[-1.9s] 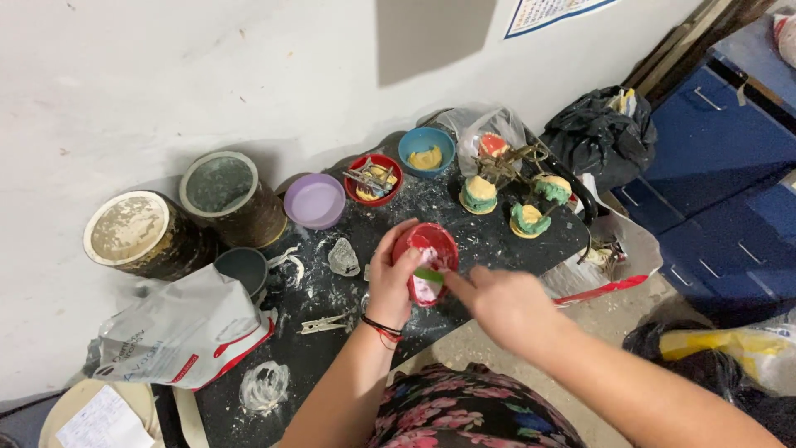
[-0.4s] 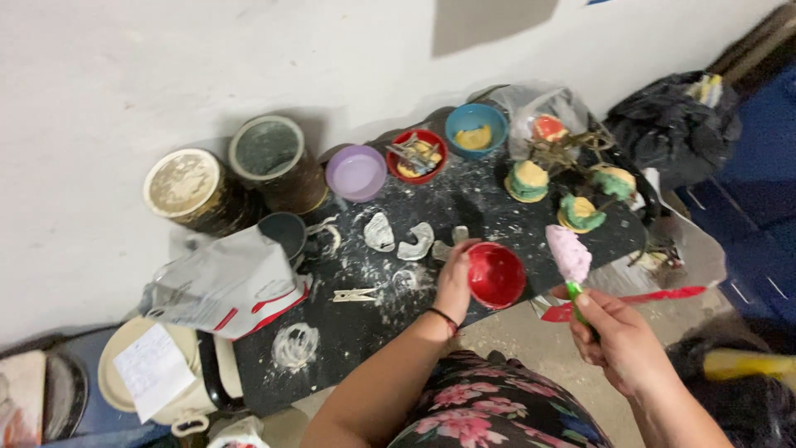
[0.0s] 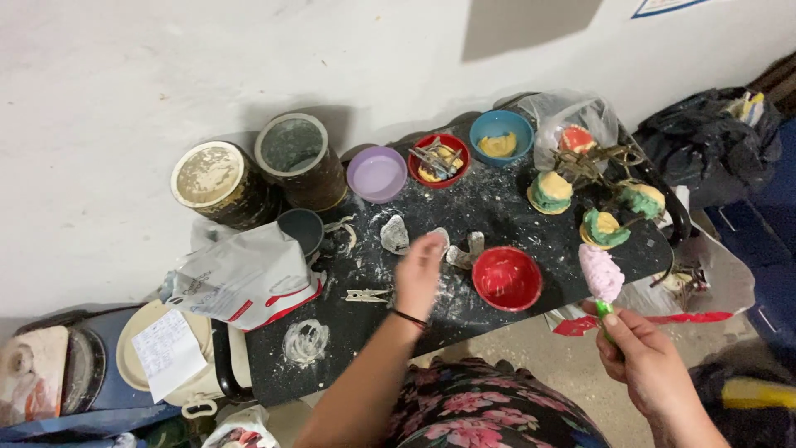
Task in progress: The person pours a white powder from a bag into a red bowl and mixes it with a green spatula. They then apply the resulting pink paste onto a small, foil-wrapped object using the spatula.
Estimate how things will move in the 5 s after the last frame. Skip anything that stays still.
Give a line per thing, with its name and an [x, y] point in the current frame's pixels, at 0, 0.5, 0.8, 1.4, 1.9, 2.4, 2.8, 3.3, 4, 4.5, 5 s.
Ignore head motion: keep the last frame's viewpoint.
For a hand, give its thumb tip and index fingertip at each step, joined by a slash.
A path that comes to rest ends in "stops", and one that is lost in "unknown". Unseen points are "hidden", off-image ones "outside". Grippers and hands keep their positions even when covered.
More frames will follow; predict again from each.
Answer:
green spatula: [604, 305] [586, 297] [583, 286] [587, 268] [597, 272] [575, 261] [576, 270] [586, 249] [549, 251] [564, 250] [606, 231]
perforated metal dental impression tray: [466, 253] [467, 240] [468, 230] [531, 282] [535, 282] [535, 268] [529, 267] [528, 258] [536, 273] [537, 297] [522, 279]
left hand: [437, 249]/[439, 238] [464, 266]/[482, 242] [458, 239]/[454, 214] [522, 299]/[527, 294] [525, 294]/[527, 298] [524, 284]/[526, 287] [514, 282]/[520, 285] [512, 273]/[515, 277] [509, 271]/[517, 289] [518, 296]/[523, 312] [500, 283]/[504, 292]
right hand: [608, 317]/[583, 307] [588, 308]/[566, 302] [575, 297]/[561, 291] [555, 281]/[565, 292] [569, 282]/[570, 290] [584, 284]/[586, 250] [570, 291]/[579, 258] [617, 261]/[605, 230] [594, 258]/[570, 232] [595, 259]/[575, 232] [627, 253]/[616, 224]

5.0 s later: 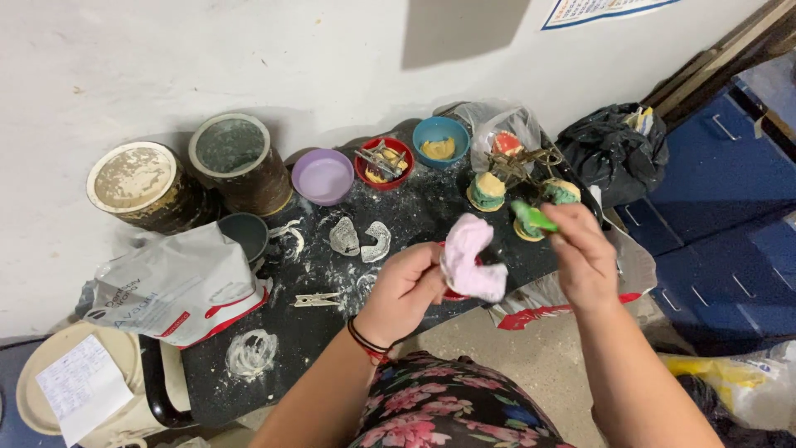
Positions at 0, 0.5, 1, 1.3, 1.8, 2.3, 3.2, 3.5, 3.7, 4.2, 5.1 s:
green spatula: [539, 219] [488, 248] [501, 253] [521, 250] [464, 261] [502, 234] [509, 252] [487, 265] [469, 268] [474, 266] [485, 262]
perforated metal dental impression tray: [470, 263] [448, 231] [448, 242] [445, 241] [423, 220] [435, 231] [465, 246] [439, 234] [425, 227] [471, 249] [601, 251]
left hand: [450, 268]/[455, 277] [430, 252]/[437, 251] [433, 259]/[443, 264] [430, 258]/[438, 261] [422, 244]/[424, 254] [423, 250]/[432, 253] [454, 264]/[457, 266] [428, 253]/[431, 253] [416, 247]/[417, 245] [467, 270]/[469, 268] [437, 144]/[444, 140]
right hand: [556, 237]/[546, 211] [536, 263]/[506, 242] [535, 270]/[515, 248] [553, 262]/[535, 243] [482, 304]/[483, 267] [535, 262]/[521, 239] [509, 279]/[516, 245] [492, 295]/[494, 263] [492, 289]/[483, 267] [467, 279]/[470, 263] [600, 275]/[601, 271]

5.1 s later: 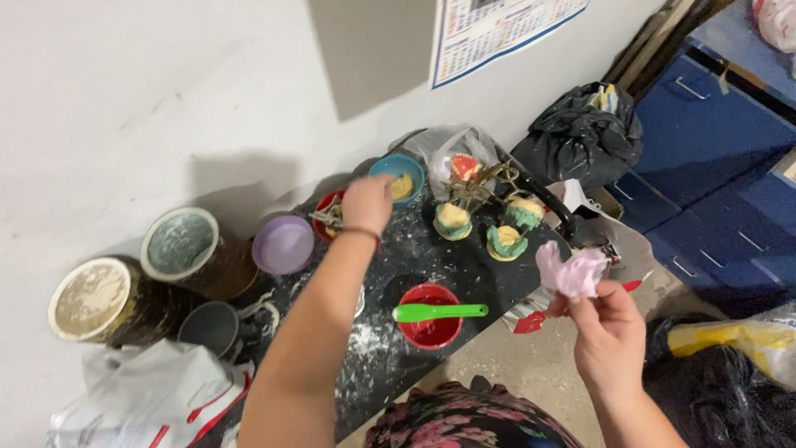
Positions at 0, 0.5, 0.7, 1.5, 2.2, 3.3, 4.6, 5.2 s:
perforated metal dental impression tray: [571, 271] [581, 291] [580, 297] [574, 295] [544, 285] [399, 334] [428, 310] [441, 305]
yellow plaster dental cast: [400, 187] [400, 187] [406, 184] [404, 155] [399, 156] [419, 296] [424, 296] [432, 295]
left hand: [391, 187]/[398, 180] [403, 169]/[401, 171] [401, 181]/[395, 179] [392, 160]/[386, 160] [400, 160]/[391, 163] [402, 306]/[409, 293] [406, 309]/[415, 293] [417, 317]/[419, 293]
right hand: [575, 297]/[575, 293] [595, 319]/[594, 315] [592, 321]/[594, 315] [591, 317]/[593, 313] [563, 298]/[563, 294] [435, 349]/[421, 350] [461, 325]/[437, 315] [454, 329]/[441, 292]

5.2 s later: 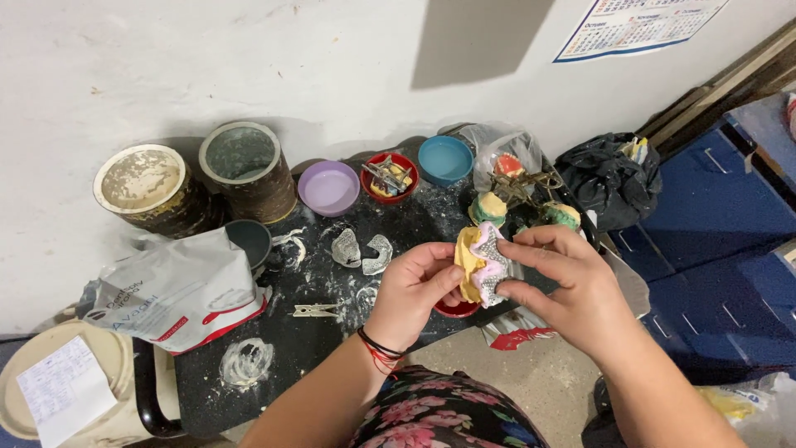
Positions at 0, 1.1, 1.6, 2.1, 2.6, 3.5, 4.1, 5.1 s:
perforated metal dental impression tray: [490, 264] [501, 265] [525, 279] [498, 260] [478, 243] [461, 233] [476, 247] [481, 253]
yellow plaster dental cast: [469, 263] [481, 271] [499, 280] [480, 286] [480, 261] [459, 252] [472, 265] [477, 274]
left hand: [462, 271]/[465, 253] [467, 265]/[469, 252] [474, 292]/[493, 264] [482, 276]/[470, 260] [475, 265]/[475, 249] [453, 252]/[441, 232] [460, 264]/[452, 261] [478, 271]/[472, 256]
right hand: [501, 286]/[501, 248] [505, 281]/[539, 264] [517, 290]/[555, 278] [510, 300]/[546, 278] [526, 336]/[611, 264] [489, 336]/[577, 267] [473, 327]/[486, 341] [547, 361]/[642, 322]

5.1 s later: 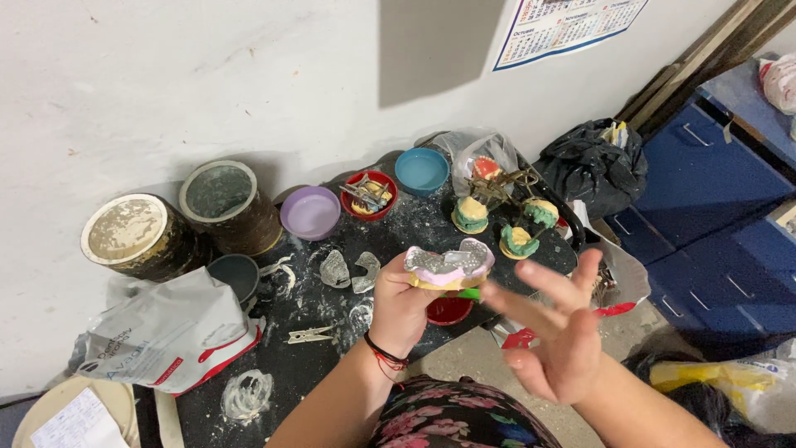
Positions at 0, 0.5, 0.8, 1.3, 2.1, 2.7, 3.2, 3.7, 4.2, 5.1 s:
red mixing bowl: [446, 304] [446, 304] [446, 304] [446, 304] [446, 304] [446, 304] [446, 304] [446, 304] [455, 291] [454, 290]
green spatula: [468, 294] [468, 294] [468, 294] [468, 294] [468, 294] [468, 294] [468, 294] [468, 294] [461, 267] [469, 266]
perforated metal dental impression tray: [449, 261] [446, 250] [433, 239] [431, 245] [302, 293] [318, 293] [315, 297] [309, 300] stops
yellow plaster dental cast: [446, 283] [442, 273] [428, 263] [426, 270] [300, 312] [318, 304] [306, 304] [300, 302] stops
left hand: [452, 278]/[446, 264] [442, 267]/[434, 264] [417, 256]/[414, 253] [421, 259]/[416, 251] [285, 307]/[286, 297] [312, 298]/[303, 302] [295, 315]/[296, 310] [368, 307]/[381, 290] [468, 333]/[461, 257] [473, 326]/[461, 253]
right hand: [513, 362]/[582, 315] [439, 360]/[506, 276] [459, 321]/[492, 245] [476, 342]/[483, 309] [451, 339]/[451, 307] [458, 326]/[457, 316] [455, 325]/[454, 315] [484, 293]/[468, 275] [482, 328]/[468, 308] [482, 306]/[479, 321]

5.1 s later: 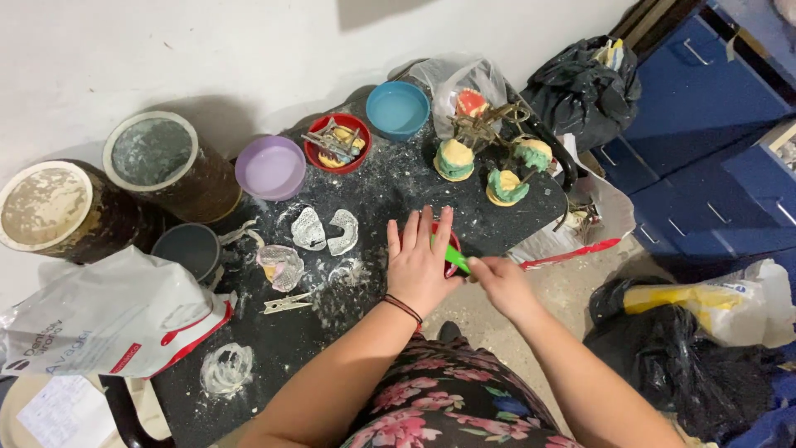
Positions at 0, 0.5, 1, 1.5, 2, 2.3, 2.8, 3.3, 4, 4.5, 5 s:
red mixing bowl: [440, 249] [442, 250] [427, 247] [430, 274] [469, 299] [513, 285] [661, 282] [679, 231] [681, 163] [718, 132] [695, 163]
green spatula: [461, 261] [505, 282] [476, 230] [458, 249] [486, 302] [540, 287] [689, 285] [707, 248] [695, 184] [679, 187] [741, 164]
left hand: [461, 283]/[447, 207] [455, 272]/[446, 207] [420, 283]/[401, 232] [397, 251]/[426, 233] [464, 278]/[484, 255] [520, 272]/[525, 244] [665, 257]/[666, 240] [680, 209]/[682, 190] [700, 152]/[687, 131] [732, 127]/[731, 106] [701, 123]/[696, 127]
right hand: [470, 261]/[467, 276] [523, 286]/[524, 295] [479, 239]/[470, 248] [472, 273]/[467, 252] [505, 307]/[496, 293] [572, 311]/[561, 294] [709, 317]/[680, 283] [715, 278]/[690, 256] [697, 233]/[684, 215] [655, 224]/[658, 202] [724, 206]/[728, 179]

